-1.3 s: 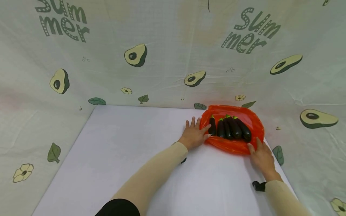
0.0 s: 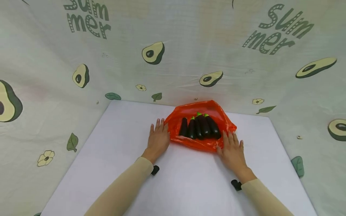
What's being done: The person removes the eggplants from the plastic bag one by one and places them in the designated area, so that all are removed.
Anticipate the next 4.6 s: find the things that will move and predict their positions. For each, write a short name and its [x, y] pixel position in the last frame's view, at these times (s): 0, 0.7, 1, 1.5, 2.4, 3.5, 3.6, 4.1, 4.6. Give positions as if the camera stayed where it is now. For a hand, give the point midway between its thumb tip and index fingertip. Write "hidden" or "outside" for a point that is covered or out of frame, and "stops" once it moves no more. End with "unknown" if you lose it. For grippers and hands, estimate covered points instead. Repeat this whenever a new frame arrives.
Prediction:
red plastic bag: [200, 126] [195, 129] [193, 130] [192, 130] [190, 130] [190, 133] stops
dark eggplant with green stem: [184, 127] [177, 133] stops
dark eggplant with green stem: [204, 125] [196, 128] stops
dark eggplant with green stem: [192, 128] [185, 134] stops
left hand: [169, 128] [164, 135] [165, 136] [161, 134] [159, 134] [164, 137] [165, 134] [181, 121] [176, 124]
right hand: [224, 140] [221, 139] [217, 138] [220, 139] [220, 140] [218, 145] stops

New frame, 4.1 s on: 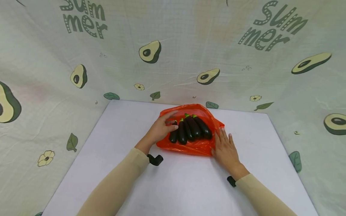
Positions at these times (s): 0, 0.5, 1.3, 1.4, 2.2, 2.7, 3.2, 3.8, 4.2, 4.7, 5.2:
dark eggplant with green stem: [174, 133] [174, 133] [174, 131] [174, 130] [173, 128] [176, 125] [172, 122] [162, 117] [155, 115] [145, 117] [143, 122]
left hand: [178, 119] [175, 123] [177, 126] [178, 126] [176, 124] [177, 118] [172, 116] [161, 111] [153, 109] [143, 109] [142, 115]

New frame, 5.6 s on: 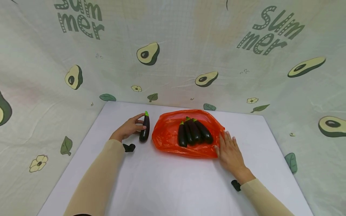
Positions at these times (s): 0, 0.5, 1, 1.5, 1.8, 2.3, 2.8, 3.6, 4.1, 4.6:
left hand: [145, 121] [146, 121] [147, 122] [146, 122] [145, 123] [143, 121] [145, 112] [181, 118] [190, 121] [196, 122]

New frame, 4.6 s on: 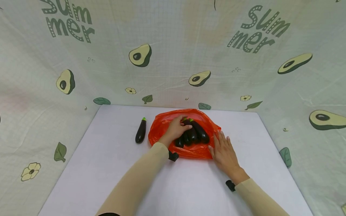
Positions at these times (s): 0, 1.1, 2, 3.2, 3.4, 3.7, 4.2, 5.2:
dark eggplant with green stem: [191, 131] [190, 129] [187, 124] [152, 118] [143, 117] [134, 119] [128, 123] [131, 129]
left hand: [191, 122] [193, 122] [187, 119] [151, 111] [141, 110] [132, 113] [126, 116] [130, 122]

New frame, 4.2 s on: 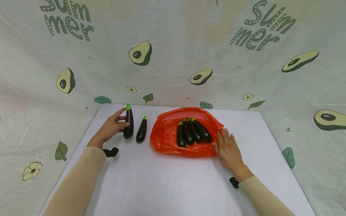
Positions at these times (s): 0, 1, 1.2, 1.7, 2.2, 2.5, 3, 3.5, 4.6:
dark eggplant with green stem: [129, 122] [132, 128] [132, 128] stops
left hand: [126, 115] [131, 121] [131, 121] [132, 122] [133, 122] [132, 123] [133, 124] [130, 122] [158, 115]

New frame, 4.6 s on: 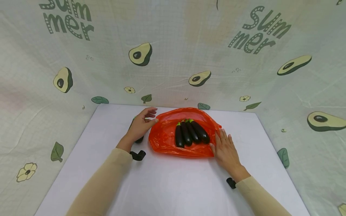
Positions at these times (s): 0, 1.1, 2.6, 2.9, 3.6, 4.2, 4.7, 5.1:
dark eggplant with green stem: [179, 136] [179, 136] [181, 136] [180, 135] [181, 133] [179, 129] [178, 128] [176, 127]
left hand: [157, 115] [183, 126] [184, 130] [182, 129] [182, 126] [180, 124] [178, 122] [177, 121]

